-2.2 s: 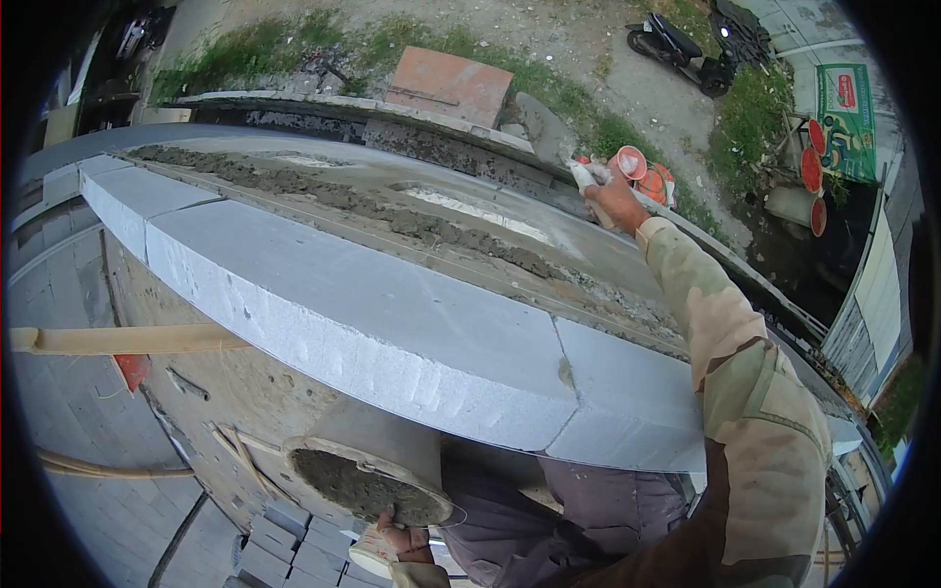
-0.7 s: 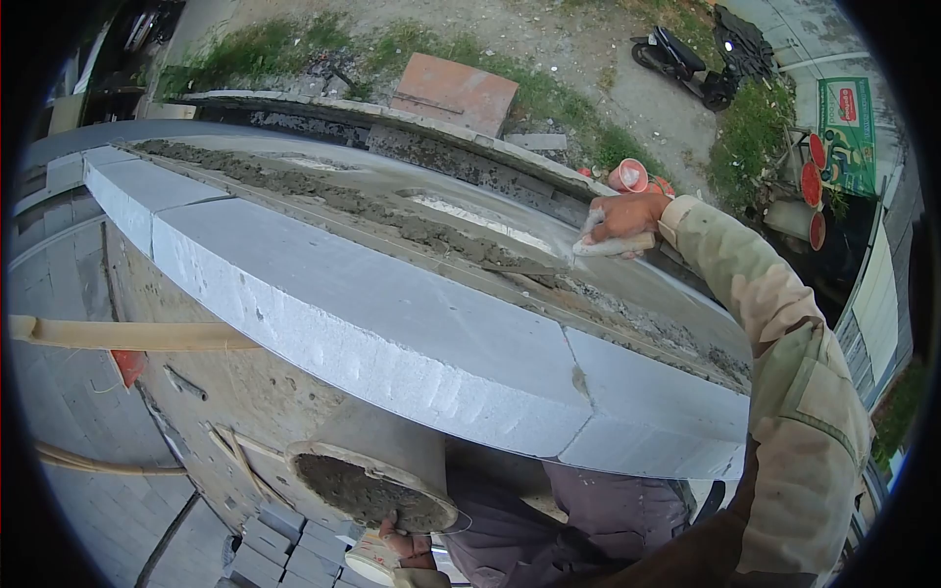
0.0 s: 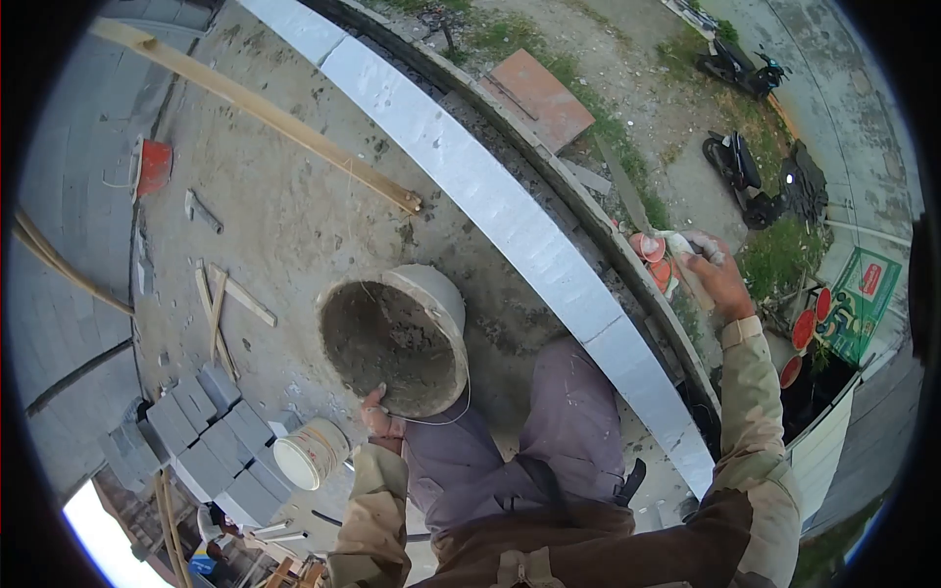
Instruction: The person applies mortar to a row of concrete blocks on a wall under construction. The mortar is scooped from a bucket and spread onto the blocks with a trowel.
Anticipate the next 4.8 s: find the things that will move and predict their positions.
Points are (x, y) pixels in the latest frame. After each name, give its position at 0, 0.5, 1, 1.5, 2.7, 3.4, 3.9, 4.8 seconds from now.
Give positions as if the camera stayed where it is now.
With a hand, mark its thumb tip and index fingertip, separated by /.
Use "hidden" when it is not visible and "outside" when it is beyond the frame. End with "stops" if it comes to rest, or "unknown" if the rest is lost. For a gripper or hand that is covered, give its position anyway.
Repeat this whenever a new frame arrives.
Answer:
mortar-coated bucket: (394, 343) (397, 379) (398, 388) (401, 367) (381, 353) (374, 354) (372, 355) (401, 354)
pointed metal trowel: (644, 223) (418, 384) (430, 389) (422, 404) (702, 242) (699, 249) (622, 233) (593, 295)
left hand: (383, 387)/(384, 370) (389, 422)/(362, 387) (388, 409)/(359, 365) (366, 402)/(361, 370) (364, 402)/(373, 387) (361, 404)/(371, 389) (363, 406)/(369, 392) (385, 410)/(373, 388)
right hand: (683, 255)/(677, 241) (484, 418)/(475, 400) (472, 411)/(472, 401) (463, 431)/(474, 416) (716, 310)/(716, 282) (678, 283)/(694, 267) (636, 253)/(637, 253) (655, 367)/(658, 331)

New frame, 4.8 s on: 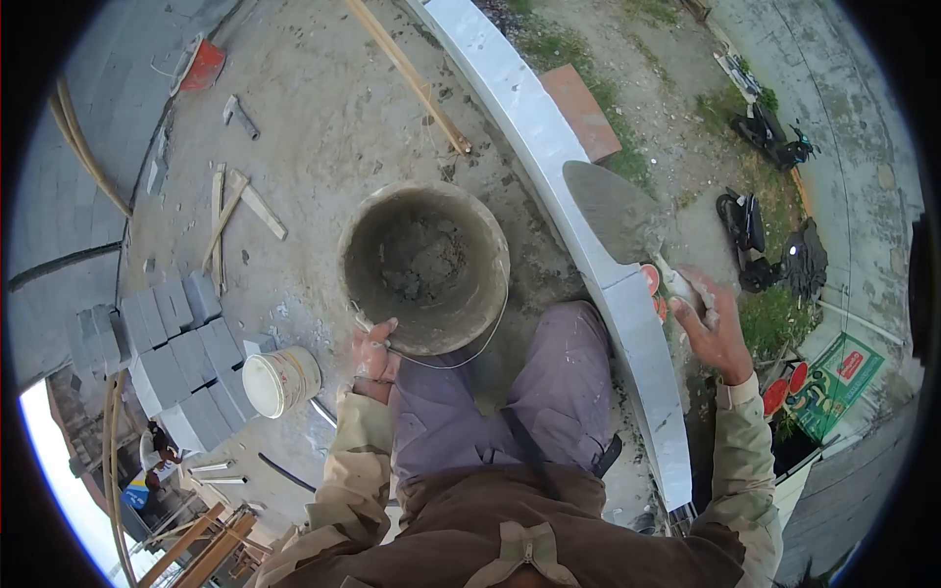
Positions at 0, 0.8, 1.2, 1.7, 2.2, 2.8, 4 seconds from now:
mortar-coated bucket: (423, 270) (441, 275) (448, 276) (450, 283) (419, 271) (408, 258) (409, 226)
pointed metal trowel: (629, 228) (441, 258) (472, 279) (440, 314) (434, 309) (459, 277) (621, 168)
left hand: (392, 322)/(383, 300) (407, 318)/(391, 280) (408, 319)/(396, 284) (417, 323)/(401, 285) (368, 315)/(375, 284) (357, 307)/(377, 287) (361, 265)/(378, 254)
right hand: (673, 303)/(680, 268) (478, 303)/(478, 289) (508, 306)/(511, 299) (468, 343)/(473, 332) (475, 357)/(477, 347) (501, 328)/(497, 316) (653, 255)/(645, 229)

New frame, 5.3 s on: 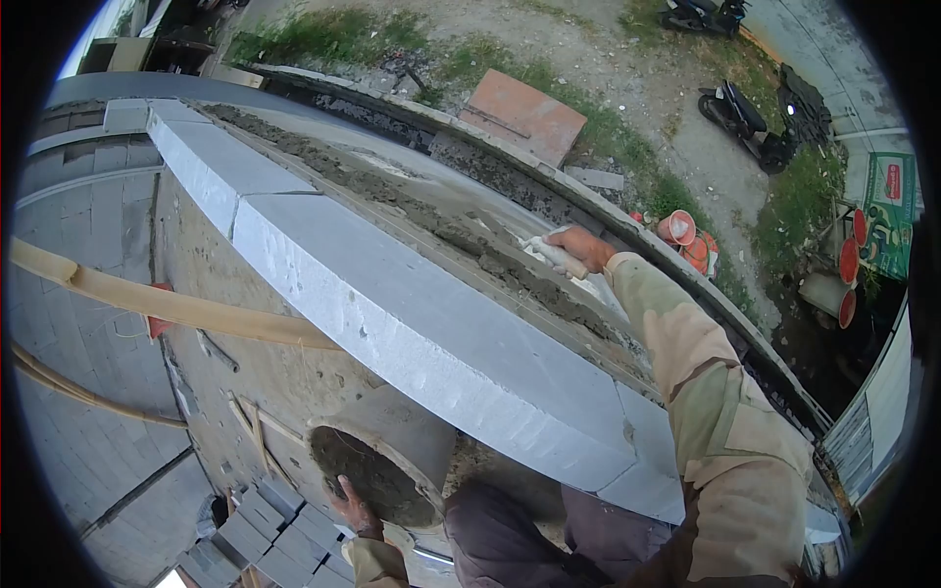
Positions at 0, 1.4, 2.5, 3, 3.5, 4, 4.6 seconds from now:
pointed metal trowel: (522, 244) (478, 249) (565, 255) (492, 241) (519, 258) (571, 255) (492, 229)
right hand: (546, 239)/(542, 245) (508, 242)/(512, 258) (593, 252)/(597, 261) (512, 238)/(519, 252) (539, 253)/(542, 268) (592, 265)/(604, 275) (517, 232)/(523, 238)

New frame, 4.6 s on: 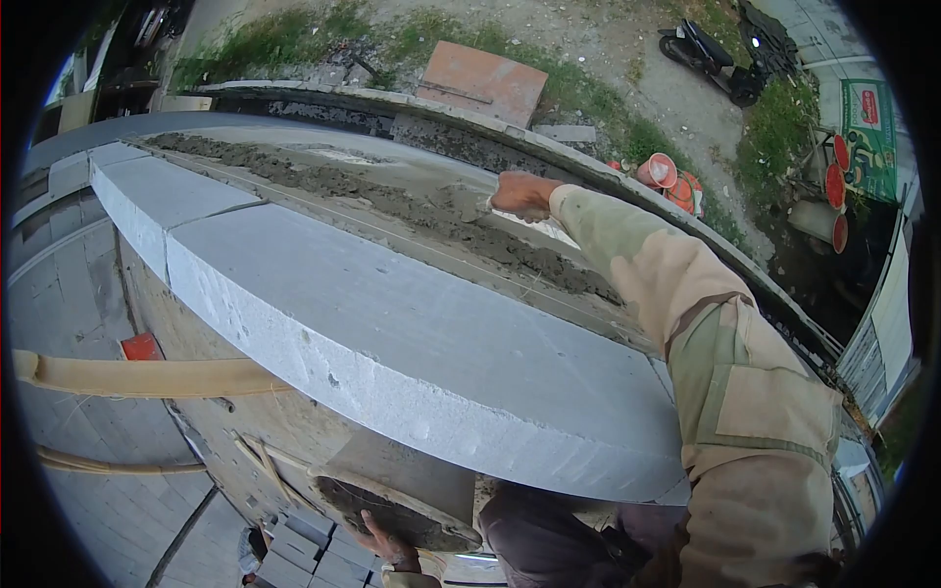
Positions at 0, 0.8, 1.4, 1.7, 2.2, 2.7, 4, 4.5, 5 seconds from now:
mortar-coated bucket: (398, 495) (397, 500) (388, 500) (387, 499) (385, 497) (382, 497) (371, 499) (382, 498) (382, 496)
pointed metal trowel: (473, 203) (580, 198) (602, 260) (605, 277) (632, 298) (674, 294) (649, 267) (628, 268) (651, 270)
right hand: (504, 201)/(511, 206) (613, 210)/(614, 212) (628, 258)/(630, 269) (631, 272)/(631, 280) (664, 293)/(665, 291) (708, 299)/(705, 303) (669, 281)/(681, 281) (665, 277)/(667, 269) (686, 270)/(690, 265)

